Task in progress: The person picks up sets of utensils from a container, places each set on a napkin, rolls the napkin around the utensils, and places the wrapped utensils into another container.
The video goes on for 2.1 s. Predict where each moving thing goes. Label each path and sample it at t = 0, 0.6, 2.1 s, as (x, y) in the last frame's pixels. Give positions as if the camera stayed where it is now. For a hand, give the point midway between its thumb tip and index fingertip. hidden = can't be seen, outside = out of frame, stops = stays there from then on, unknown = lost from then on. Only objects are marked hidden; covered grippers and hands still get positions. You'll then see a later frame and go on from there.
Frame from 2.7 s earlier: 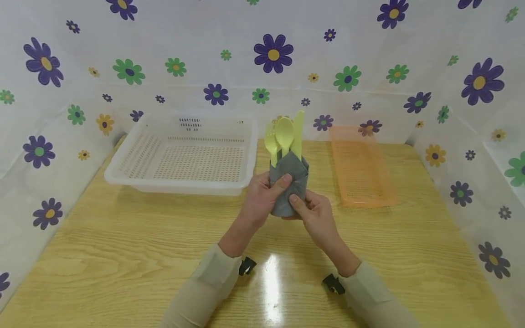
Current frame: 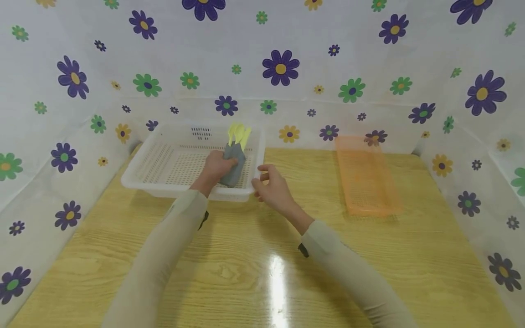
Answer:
yellow utensils wrapped in gray napkin: (235, 158) (240, 162) (241, 169)

